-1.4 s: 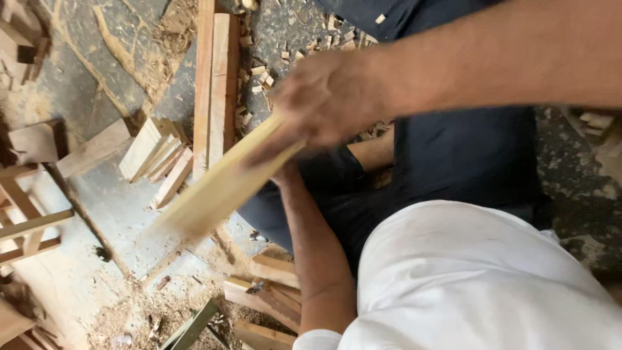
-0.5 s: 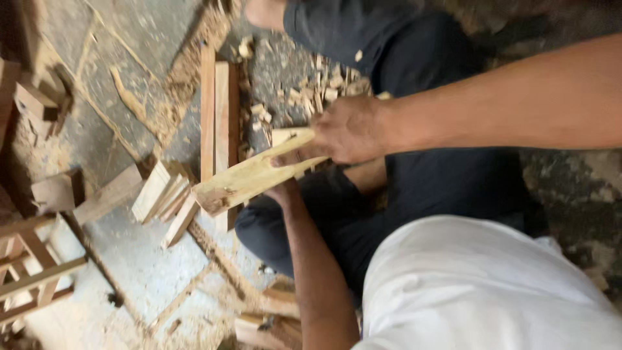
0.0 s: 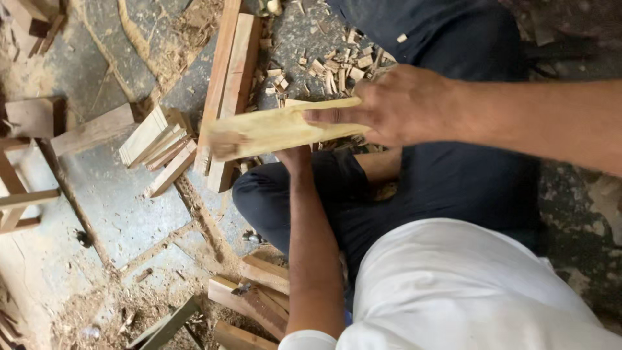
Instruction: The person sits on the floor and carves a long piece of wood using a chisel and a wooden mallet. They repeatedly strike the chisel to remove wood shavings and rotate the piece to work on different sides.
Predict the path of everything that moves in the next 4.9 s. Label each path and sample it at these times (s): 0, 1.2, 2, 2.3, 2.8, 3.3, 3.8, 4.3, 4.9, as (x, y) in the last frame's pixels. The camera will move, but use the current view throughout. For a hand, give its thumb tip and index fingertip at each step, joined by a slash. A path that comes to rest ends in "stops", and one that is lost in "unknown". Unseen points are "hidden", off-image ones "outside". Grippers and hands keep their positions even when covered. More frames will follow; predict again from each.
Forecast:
pale wooden mallet: (296, 126) (165, 188) (173, 161) (139, 132) (208, 115) (219, 94) (264, 82) (210, 108) (229, 103)
left hand: (300, 117)/(288, 111) (301, 112)/(284, 104) (298, 114)/(285, 106) (294, 108)/(281, 99) (308, 100)/(294, 91) (305, 95)/(289, 87) (267, 87)/(259, 84) (295, 92)/(284, 83) (295, 91)/(283, 82)
right hand: (360, 133)/(302, 120) (288, 180)/(250, 156) (306, 166)/(224, 155) (302, 189)/(230, 174) (305, 151)/(247, 119) (316, 150)/(269, 100) (341, 148)/(312, 87) (294, 155)/(245, 112) (308, 148)/(254, 105)

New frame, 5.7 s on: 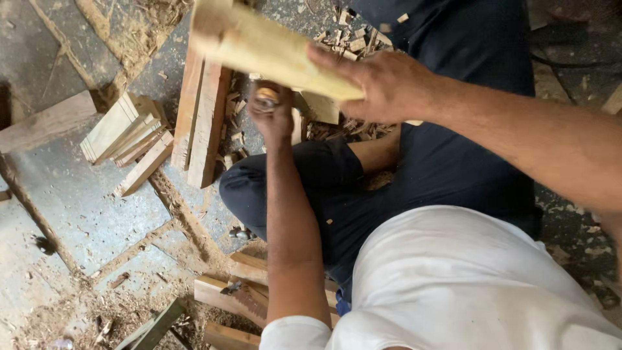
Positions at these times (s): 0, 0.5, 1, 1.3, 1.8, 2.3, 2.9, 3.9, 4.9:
pale wooden mallet: (287, 60) (342, 27) (342, 27) (342, 27) (342, 27) (342, 27) (342, 27) (342, 27) (357, 31)
wooden-handled chisel: (267, 97) (250, 84) (314, 68) (332, 64) (332, 64) (332, 64) (332, 64) (268, 84) (263, 71)
long notched piece of wood: (296, 128) (296, 128) (286, 141) (227, 113) (238, 121) (303, 129) stops
left hand: (278, 72)/(267, 62) (226, 66)/(224, 75) (302, 112)/(289, 103) (187, 63)/(163, 59) (152, 167)/(152, 158) (314, 200)/(310, 198) (341, 180)/(340, 180) (245, 60)/(239, 50) (276, 53)/(276, 68)
right hand: (337, 107)/(307, 42) (304, 96)/(296, 46) (334, 79)/(338, 80) (308, 109)/(290, 92) (299, 81)/(290, 76) (319, 100)/(299, 90) (323, 130)/(308, 72) (298, 83)/(294, 77) (356, 66)/(354, 28)

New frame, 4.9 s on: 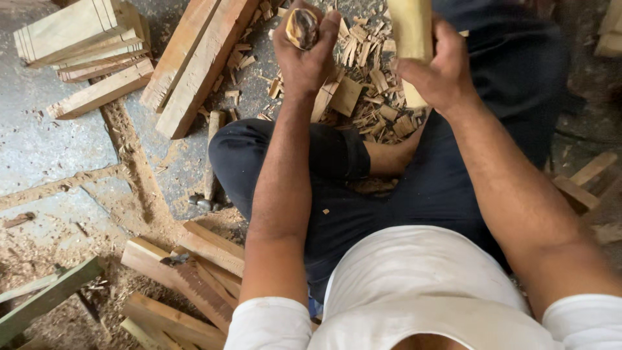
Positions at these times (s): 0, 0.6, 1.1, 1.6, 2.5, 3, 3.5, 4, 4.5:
pale wooden mallet: (412, 29) outside outside (419, 23) (545, 46) outside (79, 33) (112, 125) outside
wooden-handled chisel: (303, 31) (297, 46) (304, 49) (309, 51) (325, 25) (313, 44) hidden hidden hidden
left hand: (330, 17)/(320, 34) (324, 28)/(315, 40) (332, 41)/(315, 23) (340, 41)/(329, 47) (350, 11)/(341, 24) (337, 31)/(325, 43) (326, 73)/(319, 66) (326, 86)/(316, 68) (337, 67)/(323, 39)
right hand: (399, 64)/(409, 25) (424, 86)/outside unknown

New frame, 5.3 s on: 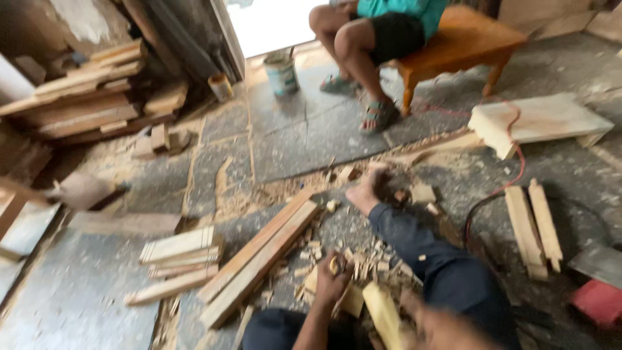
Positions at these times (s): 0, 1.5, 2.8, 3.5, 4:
pale wooden mallet: (389, 321) (384, 318) (394, 349) outside (403, 339)
wooden-handled chisel: (335, 265) (332, 275) (314, 272) (334, 259) (325, 266)
left hand: (353, 261)/(345, 262) (348, 271)/(343, 272) (334, 263)/(323, 263) (353, 253)/(345, 259) (342, 255)/(338, 262)
right hand: (379, 238)/(377, 211) (361, 188)/(370, 174) outside/(406, 338) outside/(408, 341) outside/(414, 322)

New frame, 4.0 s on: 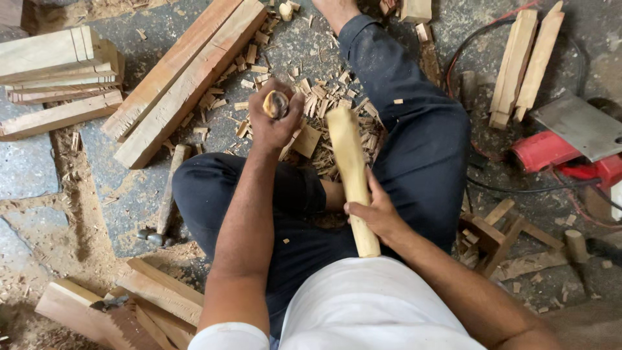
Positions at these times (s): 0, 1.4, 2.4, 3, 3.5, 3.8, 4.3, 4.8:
pale wooden mallet: (353, 180) (324, 67) (444, 148) (445, 147) (517, 83) (295, 96) (295, 74) (276, 75)
wooden-handled chisel: (276, 105) (281, 97) (297, 94) (277, 102) (293, 96) (293, 100) (294, 106) (288, 115)
left hand: (300, 91)/(294, 100) (303, 96)/(298, 83) (320, 82)/(312, 86) (300, 88)/(293, 96) (313, 87)/(302, 95) (318, 96)/(304, 89) (318, 105)/(318, 93) (322, 119)/(312, 95)
right hand: (347, 207)/(366, 163) (371, 168)/(392, 83) (440, 202)/(462, 150) (440, 203)/(465, 150) (465, 155)/(529, 96) (346, 161)/(334, 81) (363, 151)/(354, 75) (348, 174)/(344, 95)

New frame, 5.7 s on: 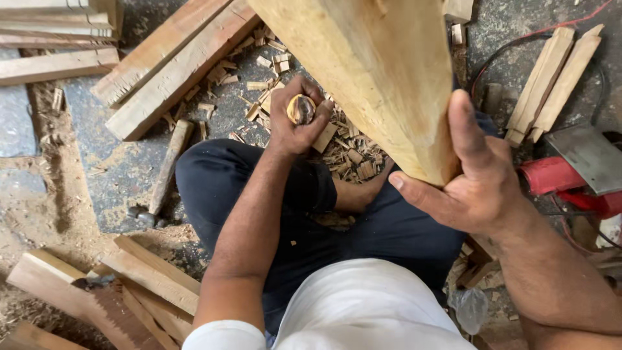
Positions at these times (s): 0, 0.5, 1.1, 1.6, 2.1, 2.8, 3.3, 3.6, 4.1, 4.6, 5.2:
pale wooden mallet: (384, 83) (404, 88) (353, 74) (369, 70) (351, 87) (410, 131) (452, 137) outside (454, 119) (377, 150) (347, 134)
wooden-handled chisel: (301, 110) (311, 90) (313, 93) (313, 100) (310, 113) (302, 101) (314, 76) (328, 101) (312, 113) hidden hidden
left hand: (327, 102)/(314, 105) (334, 89)/(336, 72) (346, 93)/(349, 75) (341, 108)/(341, 92) (334, 116)/(325, 85) (318, 74)/(307, 70) (341, 71)/(327, 74) (351, 98)/(340, 97) (340, 114)/(340, 109) (329, 109)/(321, 85) (326, 107)/(319, 98)
right hand: (402, 176)/(461, 112) (407, 191)/(481, 112) (387, 170)/(402, 80) (382, 169)/(424, 82) (375, 170)/(386, 92) (408, 217)/(454, 165) (425, 215)/(503, 165) (490, 222)/outside (414, 228)/(517, 226) (381, 208)/(447, 185) (370, 204)/(397, 157)

